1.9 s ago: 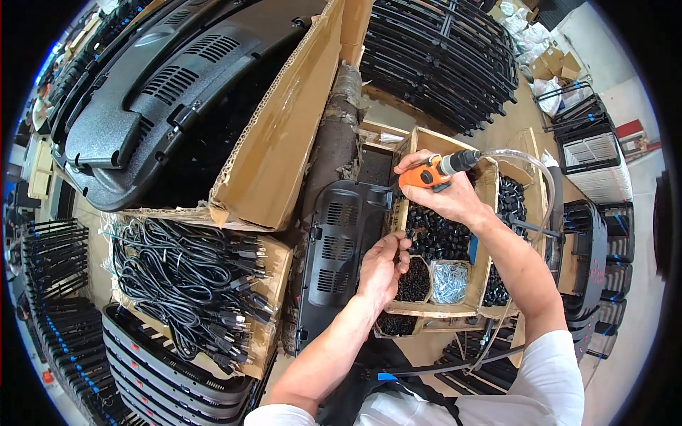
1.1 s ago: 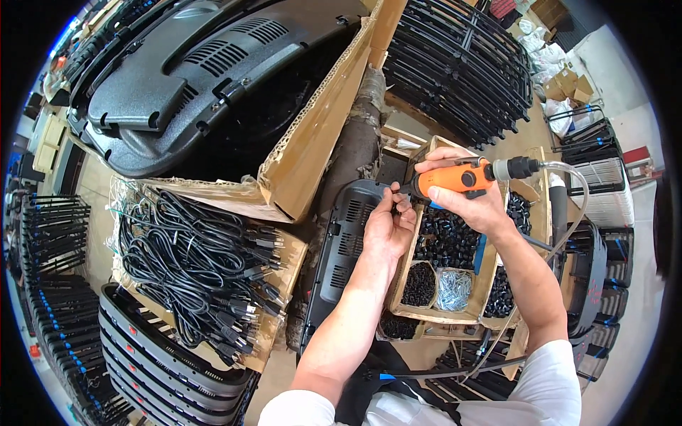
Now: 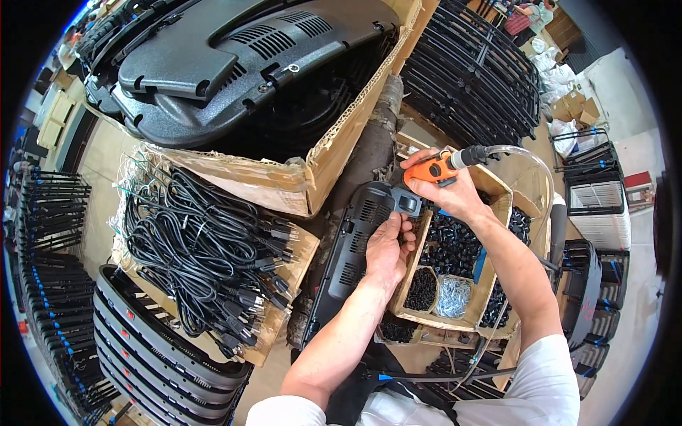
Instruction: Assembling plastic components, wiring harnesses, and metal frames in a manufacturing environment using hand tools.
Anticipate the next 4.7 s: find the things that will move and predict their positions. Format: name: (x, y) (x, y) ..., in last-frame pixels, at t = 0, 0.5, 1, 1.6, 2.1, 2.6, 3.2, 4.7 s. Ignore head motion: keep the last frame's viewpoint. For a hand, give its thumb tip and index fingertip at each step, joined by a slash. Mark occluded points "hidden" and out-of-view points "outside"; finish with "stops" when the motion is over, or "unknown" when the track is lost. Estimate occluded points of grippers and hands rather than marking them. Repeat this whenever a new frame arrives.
orange pneumatic screwdriver: (435, 168) (445, 192) (394, 192) (385, 193) (508, 391) outside (436, 336) (436, 336)
black metal frame with vented plastic cover: (354, 245) (354, 245) (354, 245) (354, 245) (354, 245) (354, 245) (330, 280) outside
left hand: (393, 214)/(404, 216) (371, 206)/(382, 204) (355, 204)/(365, 199) (391, 285)/(399, 277) (393, 311)/(400, 313) (413, 355)/(398, 347) (410, 367)/(385, 361) outside
right hand: (411, 187)/(410, 165) (419, 209)/(417, 171) (371, 209)/(370, 175) (362, 211)/(362, 181) (486, 385)/(510, 356) outside/(457, 422) (412, 379)/(407, 385) unknown

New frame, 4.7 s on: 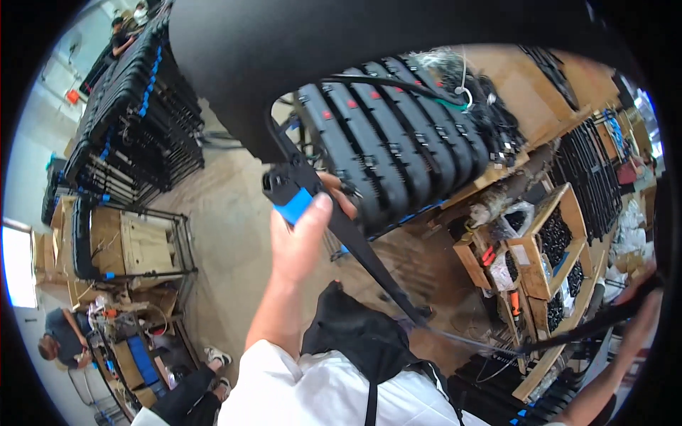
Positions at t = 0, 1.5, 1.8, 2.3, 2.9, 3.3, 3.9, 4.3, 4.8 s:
black metal frame with vented plastic cover: (352, 43) hidden (289, 155) (289, 155) (289, 155) (289, 155) (289, 155) (289, 155) hidden
black tubular metal frame with blue tape: hidden outside outside outside outside outside (573, 352) (563, 274) (512, 274)
left hand: (326, 200)/(334, 184) (334, 163)/(352, 166) (296, 269)/(289, 265) (430, 393)/(426, 385) outside outside (525, 276)/(523, 276) (489, 199)/(484, 201) (474, 188)/(469, 176)
right hand: (633, 300)/(624, 280) (426, 396)/(423, 394) outside outside outside/(370, 420) outside outside (561, 381)/(560, 380) (520, 359)/(521, 353)

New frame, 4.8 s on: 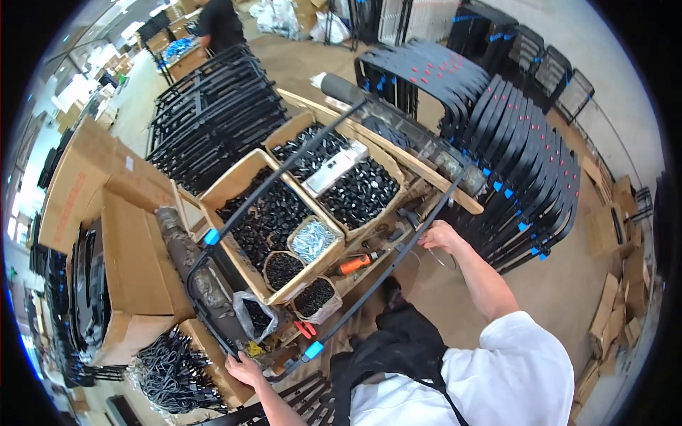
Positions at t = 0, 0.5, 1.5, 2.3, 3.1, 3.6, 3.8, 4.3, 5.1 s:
black pneumatic drill: (411, 220) (424, 215) (486, 151) (483, 153) (467, 114) (365, 76) (364, 76) (364, 80) (367, 70)
left hand: (240, 354)/(231, 355) (251, 295)/(245, 292) (486, 134)/(490, 142) (488, 142)/(489, 147) (472, 102)/(473, 108) (365, 62)/(370, 67) (363, 62)/(368, 66) (361, 67)/(366, 70) (362, 57)/(364, 60)
right hand: (426, 234)/(419, 227) (415, 226)/(418, 223) (490, 162)/(497, 171) (483, 168)/(488, 175) (466, 130)/(471, 135) (369, 81)/(377, 85) (368, 82)/(376, 85) (368, 87)/(378, 91) (369, 80)/(370, 80)

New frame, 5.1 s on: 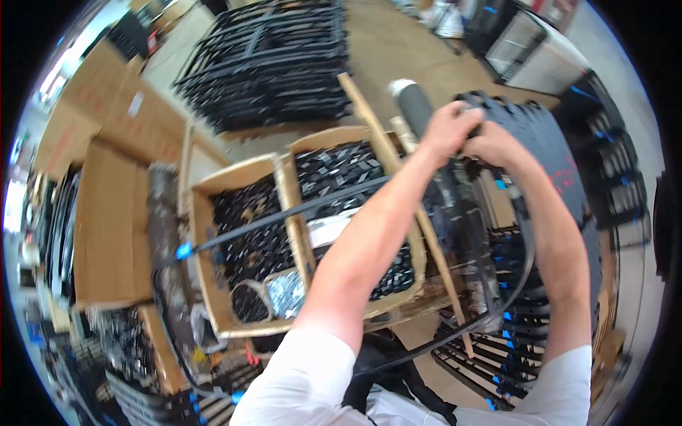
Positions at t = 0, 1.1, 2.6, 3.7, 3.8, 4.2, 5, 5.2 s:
black pneumatic drill: (469, 130) (277, 180) (324, 285) (355, 398) (354, 398) (355, 397) (326, 404) (261, 350)
left hand: (475, 114)/(474, 116) (274, 157)/(287, 158) (320, 280)/(337, 268) (355, 408)/(363, 394) (355, 410)/(364, 394) (358, 408)/(366, 394) (320, 413)/(327, 403) (241, 335)/(258, 329)
right hand: (463, 151)/(464, 148) (286, 202)/(302, 209) (329, 316)/(362, 312) (363, 413)/(377, 400) (363, 413)/(378, 400) (365, 409)/(377, 401) (332, 421)/(342, 395) (276, 378)/(272, 345)

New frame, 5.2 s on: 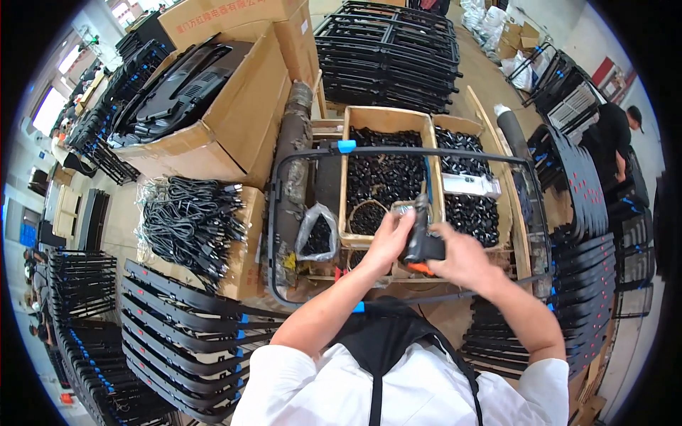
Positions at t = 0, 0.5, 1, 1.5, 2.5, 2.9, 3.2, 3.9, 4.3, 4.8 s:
black pneumatic drill: (420, 236) (343, 202) (343, 198) (343, 192) (340, 194) (355, 199) (355, 196) (357, 191) (355, 192) (355, 197)
left hand: (413, 213)/(412, 223) (343, 184)/(337, 197) (344, 180)/(337, 193) (345, 178)/(332, 188) (346, 184)/(329, 190) (358, 186)/(341, 191) (359, 184)/(341, 188) (360, 180)/(342, 183) (360, 181)/(341, 185) (361, 185)/(342, 189)
right hand: (431, 264)/(437, 230) (354, 222)/(353, 194) (355, 219)/(355, 188) (348, 215)/(354, 180) (350, 219)/(352, 199) (365, 219)/(368, 194) (365, 219)/(368, 192) (365, 212)/(368, 186) (364, 213)/(365, 196) (365, 220)/(365, 199)

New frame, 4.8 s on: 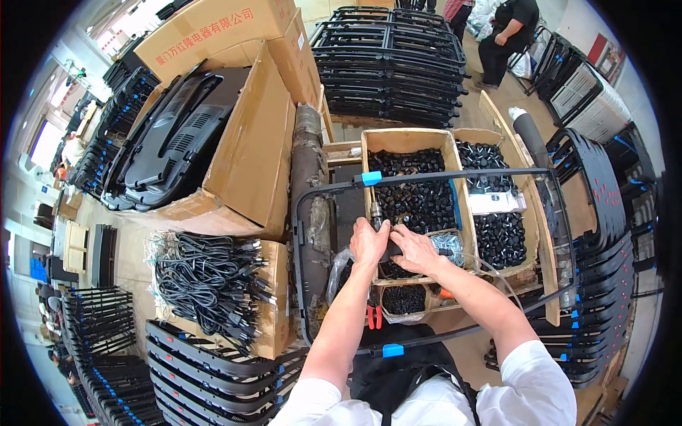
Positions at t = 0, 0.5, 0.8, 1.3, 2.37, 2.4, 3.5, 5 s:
black pneumatic drill: (382, 236) (389, 339) (384, 389) (381, 375) (379, 371) (379, 371) (392, 371) (410, 380)
left hand: (387, 222)/(366, 227) (399, 335)/(391, 331) (389, 382)/(383, 382) (382, 365)/(375, 367) (381, 360)/(373, 362) (381, 360)/(373, 362) (395, 359)/(387, 363) (414, 370)/(406, 370)
right hand: (395, 260)/(393, 238) (412, 369)/(407, 344) (403, 406)/(397, 386) (391, 393)/(391, 371) (389, 393)/(387, 377) (389, 393)/(387, 378) (403, 391)/(408, 365) (421, 399)/(422, 381)

